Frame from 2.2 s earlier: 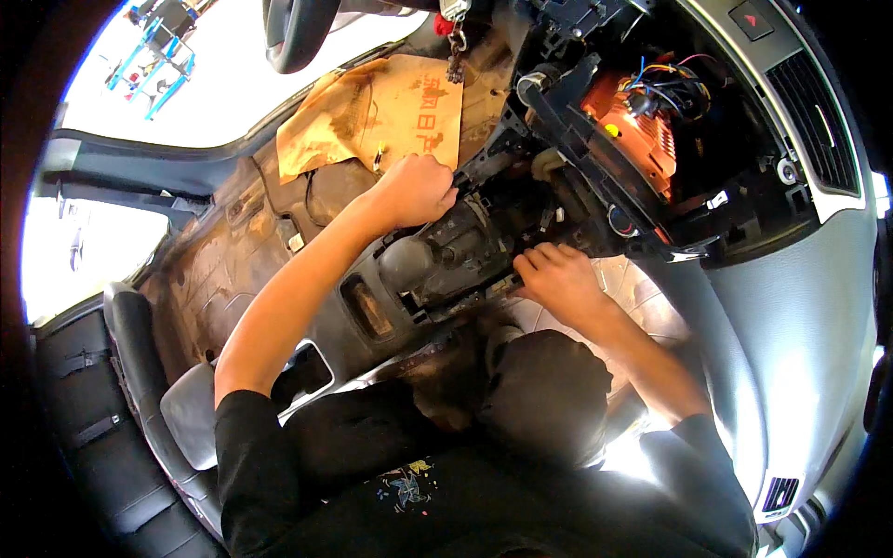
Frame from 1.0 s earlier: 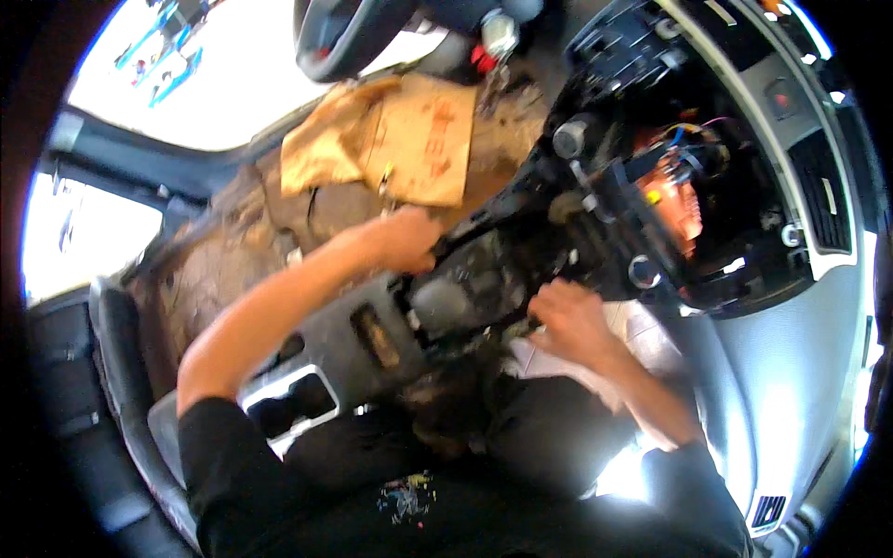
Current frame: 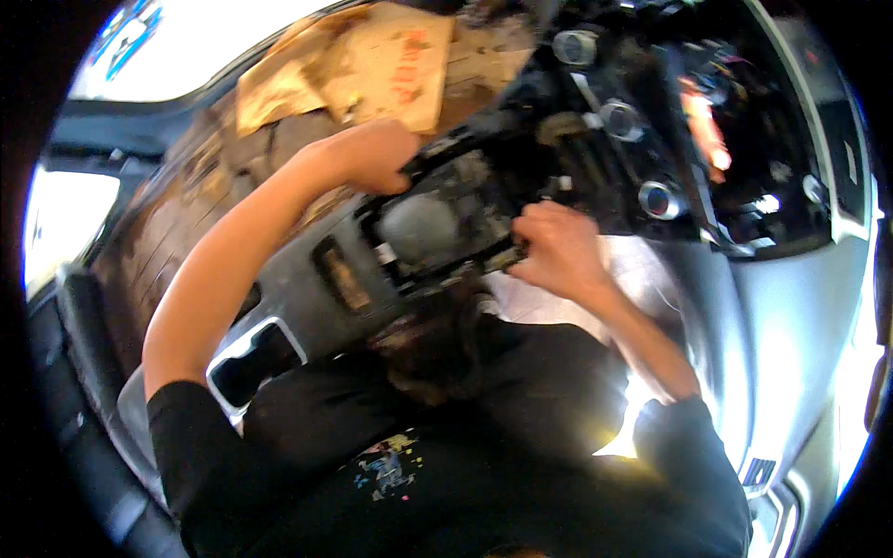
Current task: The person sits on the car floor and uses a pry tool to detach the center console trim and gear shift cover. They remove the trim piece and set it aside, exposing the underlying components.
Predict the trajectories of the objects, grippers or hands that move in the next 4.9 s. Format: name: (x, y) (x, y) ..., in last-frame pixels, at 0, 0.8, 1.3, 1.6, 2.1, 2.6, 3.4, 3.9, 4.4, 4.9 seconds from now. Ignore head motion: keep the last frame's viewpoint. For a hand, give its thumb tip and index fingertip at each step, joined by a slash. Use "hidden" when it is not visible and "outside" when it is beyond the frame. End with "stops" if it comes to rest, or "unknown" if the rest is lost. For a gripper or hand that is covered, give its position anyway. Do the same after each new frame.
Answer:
left hand: (401, 180)/(391, 167) (504, 127)/(503, 99) (503, 102)/(490, 89) (500, 107)/(485, 97) (511, 102)/(498, 89) (501, 96)/(489, 83) (409, 168)/(407, 160) (344, 186)/(354, 197) (316, 211)/(319, 225) (354, 217)/(354, 212)
right hand: (517, 257)/(530, 242) (579, 236)/(610, 220) (567, 215)/(584, 199) (559, 229)/(576, 211) (581, 216)/(584, 210) (576, 213)/(575, 207) (513, 273)/(549, 259) (490, 285)/(499, 255) (499, 285)/(512, 257) (487, 303)/(510, 284)

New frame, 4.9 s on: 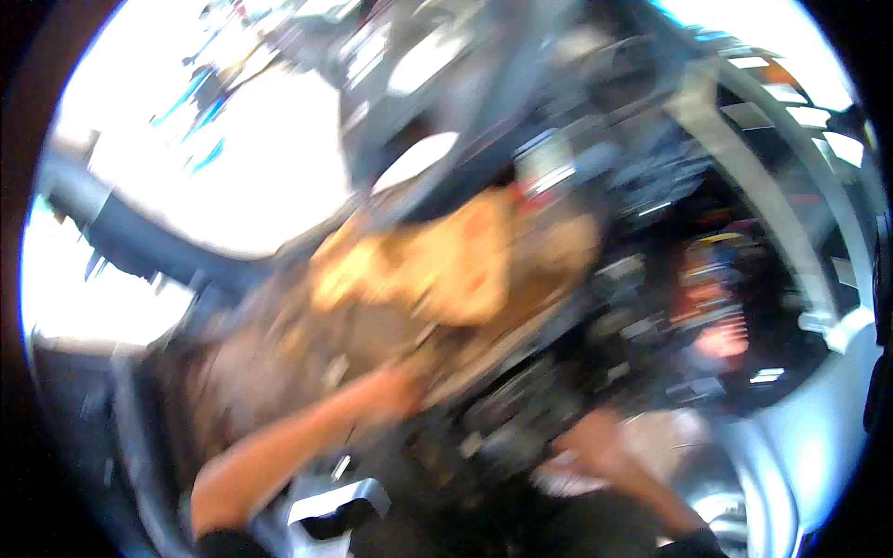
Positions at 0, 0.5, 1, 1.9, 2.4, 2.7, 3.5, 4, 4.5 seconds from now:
left hand: (423, 401)/(422, 395) (363, 419)/(371, 411) (380, 403)/(383, 394) (421, 375)/(415, 365) (486, 384)/(493, 385) (511, 434)/(519, 427) (477, 422)/(478, 439) (471, 380)/(475, 407) (482, 395)/(475, 419)
right hand: (548, 470)/(568, 451) (613, 495)/(636, 487) (623, 504)/(654, 494) (509, 411)/(506, 399) (521, 487)/(514, 436) (553, 484)/(547, 447) (614, 545)/(613, 543) outside (616, 557)/(611, 556)

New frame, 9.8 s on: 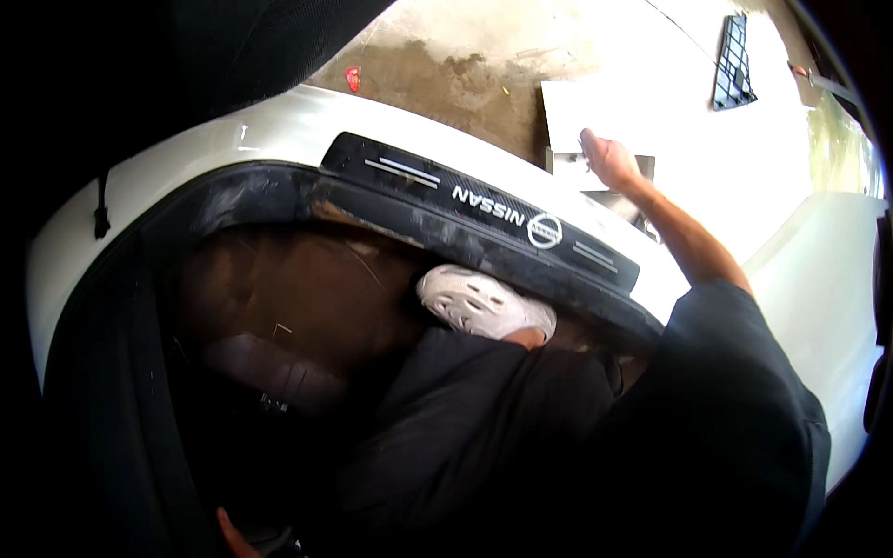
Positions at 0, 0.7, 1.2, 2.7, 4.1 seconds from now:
metal forked pry tool: hidden (279, 517) (353, 545) hidden (430, 471)
right hand: (581, 141)/(583, 147) (281, 517)/(274, 509) outside (367, 514)/(361, 505) (442, 474)/(453, 470)

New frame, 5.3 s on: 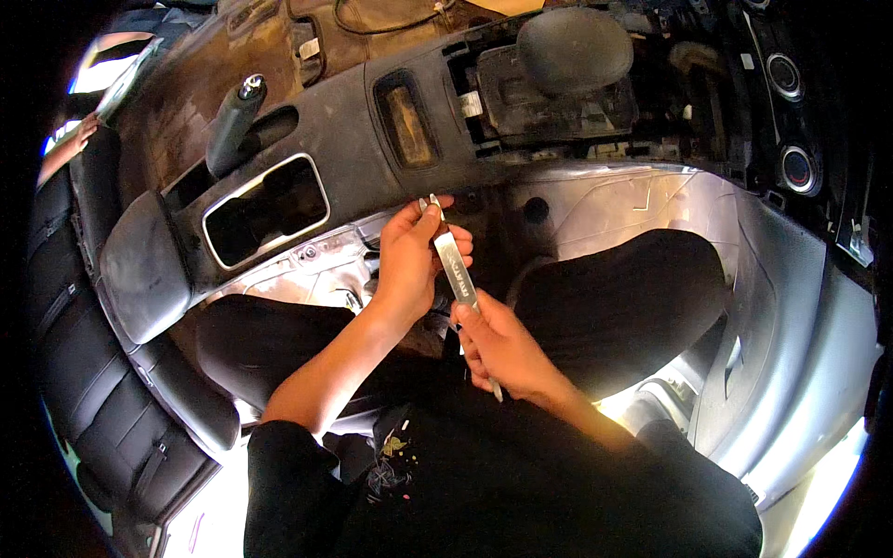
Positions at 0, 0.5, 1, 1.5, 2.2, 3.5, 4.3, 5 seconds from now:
metal forked pry tool: (462, 286) (490, 275) (478, 275) (459, 286) (501, 265) (439, 268) (454, 291) (472, 254)
left hand: (432, 203)/(450, 203) (459, 231)/(451, 222) (435, 180)/(417, 169) (453, 163)/(413, 113) (443, 160)/(413, 158) (476, 198)/(487, 216) (461, 204)/(475, 216) (463, 190)/(475, 204)
right hand: (459, 309)/(455, 323) (490, 299)/(481, 310) (476, 306)/(475, 304) (459, 320)/(464, 313) (494, 289)/(488, 282) (407, 312)/(425, 291) (433, 324)/(446, 302) (470, 264)/(465, 269)

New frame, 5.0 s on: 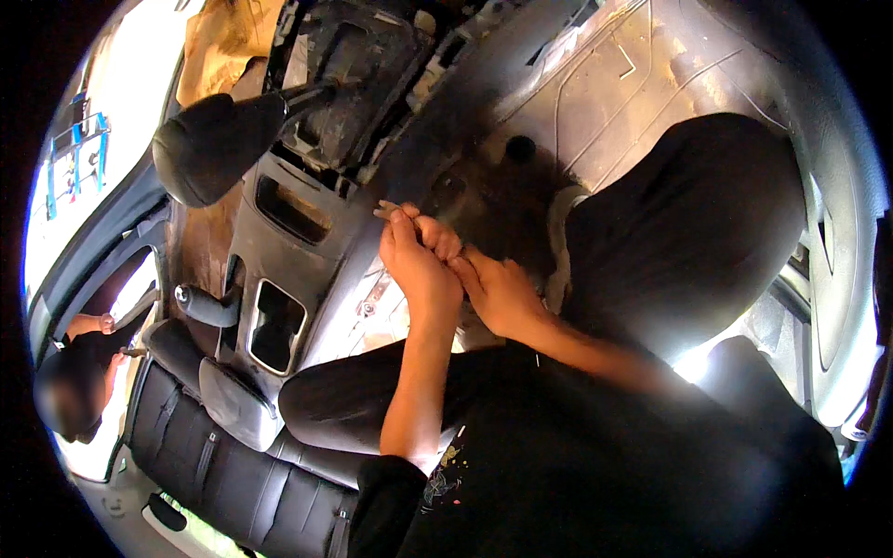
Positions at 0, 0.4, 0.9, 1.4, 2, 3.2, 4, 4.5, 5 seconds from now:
metal forked pry tool: (449, 254) (440, 242) (445, 263) (423, 307) (447, 254) (437, 301) (432, 297) (438, 252) (436, 253)
left hand: (396, 210)/(415, 213) (393, 210)/(415, 216) (420, 230)/(443, 227) (397, 240)/(417, 225) (404, 228)/(440, 230) (392, 260)/(415, 252) (392, 252)/(408, 254) (390, 232)/(418, 239) (389, 235)/(417, 245)
right hand: (456, 263)/(464, 265) (443, 246)/(447, 258) (449, 276)/(450, 266) (401, 335)/(419, 263) (454, 262)/(457, 265) (435, 306)/(448, 339) (432, 301)/(449, 329) (433, 251)/(442, 251) (441, 258)/(442, 265)

